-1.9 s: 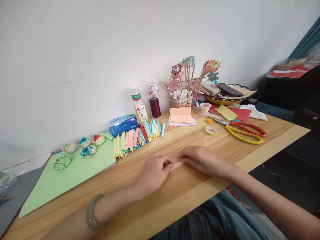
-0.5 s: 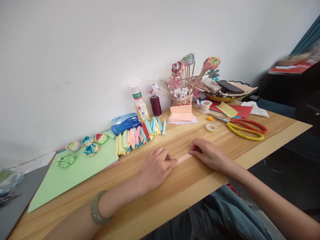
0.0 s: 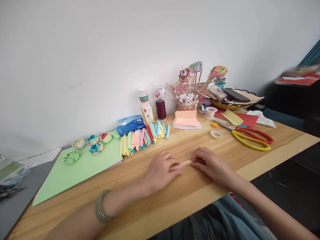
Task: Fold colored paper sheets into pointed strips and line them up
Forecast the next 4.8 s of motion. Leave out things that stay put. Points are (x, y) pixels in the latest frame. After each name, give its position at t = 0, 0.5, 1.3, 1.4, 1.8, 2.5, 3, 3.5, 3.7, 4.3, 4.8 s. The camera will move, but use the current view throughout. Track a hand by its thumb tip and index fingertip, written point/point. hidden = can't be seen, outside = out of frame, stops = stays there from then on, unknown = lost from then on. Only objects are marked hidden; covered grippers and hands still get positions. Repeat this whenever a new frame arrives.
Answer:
folded peach paper strip: (182, 165) (179, 165) (183, 170) (184, 170) (199, 162) (163, 128) (160, 130) stops
peach paper sheet: (186, 115) (186, 115) (186, 115) (186, 115) (186, 115) (186, 115) (187, 123) (175, 151) (179, 168) (181, 154) (180, 150)
left hand: (181, 172)/(181, 165) (184, 171)/(184, 166) (184, 171)/(184, 171) (184, 171)/(186, 172) (174, 163)/(173, 169) (177, 168)/(175, 172) (177, 169)/(177, 173) (177, 166)/(176, 157) (177, 174)/(176, 179) (172, 164)/(175, 168) (168, 160)/(170, 160)
right hand: (192, 162)/(195, 165) (187, 164)/(185, 162) (188, 171)/(188, 175) (190, 170)/(191, 177) (209, 162)/(210, 168) (168, 128)/(165, 130) (189, 133)/(189, 128) (183, 152)/(180, 151) (190, 172)/(184, 174) (194, 151)/(190, 156) (191, 150)/(192, 150)

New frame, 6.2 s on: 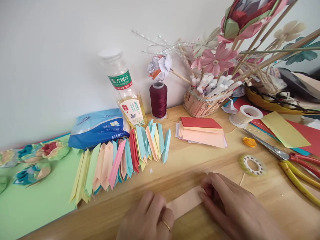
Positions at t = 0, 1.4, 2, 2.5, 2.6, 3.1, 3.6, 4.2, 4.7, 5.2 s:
peach paper sheet: (185, 203) outside outside outside outside outside outside outside outside (158, 235)
right hand: (204, 192)/(209, 199) outside/(189, 227) (219, 230)/(202, 198) (201, 212)/(188, 186) (201, 212)/(189, 186) outside/(170, 221) outside/(177, 220) outside/(166, 222) (168, 237)/(167, 223) (172, 209)/(173, 217)

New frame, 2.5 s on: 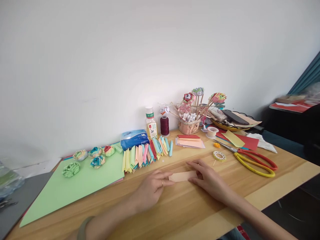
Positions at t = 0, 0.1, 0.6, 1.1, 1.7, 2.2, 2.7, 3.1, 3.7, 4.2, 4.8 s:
peach paper sheet: (182, 177) (182, 176) (171, 168) (173, 170) (173, 170) (173, 170) (172, 169) (172, 169) (175, 169) (173, 179) (178, 186)
left hand: (162, 183)/(176, 185) (163, 182)/(177, 182) (169, 190)/(180, 178) (172, 194)/(177, 187) (168, 182)/(166, 180) (165, 182)/(168, 181) (163, 183)/(167, 184) (163, 182)/(168, 182) (167, 183)/(169, 180) (165, 180)/(166, 180) (162, 182)/(170, 180)
right hand: (192, 176)/(185, 164) (192, 175)/(185, 165) (180, 189)/(175, 166) (184, 181)/(179, 170) (177, 181)/(174, 180) (175, 179)/(175, 180) (177, 175)/(178, 180) (177, 175)/(177, 179) (177, 182)/(173, 183) (175, 208)/(168, 194) (178, 172)/(177, 177)

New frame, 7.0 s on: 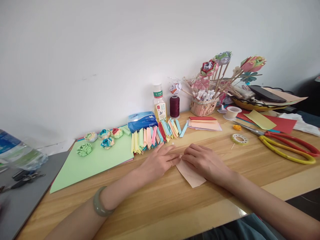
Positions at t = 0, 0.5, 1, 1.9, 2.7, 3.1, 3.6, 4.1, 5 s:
peach paper sheet: (190, 172) (190, 172) (190, 171) (190, 159) (190, 158) (190, 158) (191, 159) (191, 162) (196, 175)
left hand: (171, 161)/(181, 158) (172, 161)/(182, 159) (171, 162)/(181, 160) (183, 174)/(187, 171) (187, 175)/(187, 175) (190, 176)/(190, 173) (184, 174)/(192, 174) (183, 171)/(186, 168) (178, 165)/(187, 164)
right hand: (185, 158)/(184, 162) (189, 156)/(183, 159) (198, 156)/(190, 162) (198, 167)/(196, 171) (198, 164)/(198, 169) (197, 164)/(199, 169) (204, 160)/(196, 162) (189, 187)/(187, 178) (194, 160)/(191, 163)

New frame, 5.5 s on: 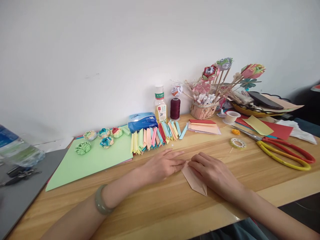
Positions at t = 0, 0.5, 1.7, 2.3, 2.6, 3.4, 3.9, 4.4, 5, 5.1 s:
peach paper sheet: (194, 179) (194, 179) (192, 159) (192, 152) (191, 149) stops
left hand: (175, 168)/(187, 167) (171, 168)/(186, 167) (183, 164)/(182, 165) (185, 154)/(185, 160) (185, 151)/(187, 156) (184, 148)/(186, 153) (183, 151)/(184, 153) (182, 151)/(184, 153) (188, 150)/(189, 153) (187, 151)/(188, 154)
right hand: (193, 166)/(190, 170) (193, 166)/(189, 167) (206, 161)/(201, 162) (206, 153)/(203, 157) (203, 150)/(203, 156) (200, 147)/(201, 153) (199, 146)/(201, 152) (200, 149)/(201, 153) (210, 149)/(201, 152) (211, 149)/(201, 153)

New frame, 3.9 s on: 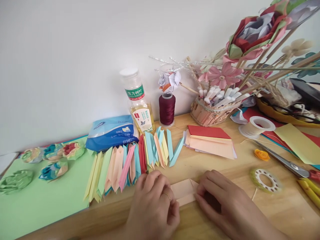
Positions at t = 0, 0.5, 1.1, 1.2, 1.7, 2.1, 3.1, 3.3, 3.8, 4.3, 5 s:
peach paper sheet: (183, 192) (183, 192) (184, 193) (184, 193) (183, 195) (193, 210) (186, 200) (185, 196) (184, 194) (188, 192) (187, 191)
left hand: (171, 197)/(172, 204) (169, 196)/(172, 201) (178, 203)/(179, 204) (176, 205)/(178, 205) (168, 210)/(172, 205) (188, 212)/(184, 188) (181, 204)/(181, 211) (177, 202)/(179, 209) (172, 196)/(173, 206) (179, 200)/(187, 198) (174, 207)/(181, 203)
right hand: (199, 189)/(201, 200) (200, 189)/(201, 198) (221, 213)/(200, 202) (222, 212)/(201, 202) (233, 235)/(202, 212) (209, 231)/(186, 215) (205, 195)/(202, 201) (204, 194)/(200, 199) (201, 186)/(203, 197) (207, 191)/(197, 191) (208, 223)/(181, 203)

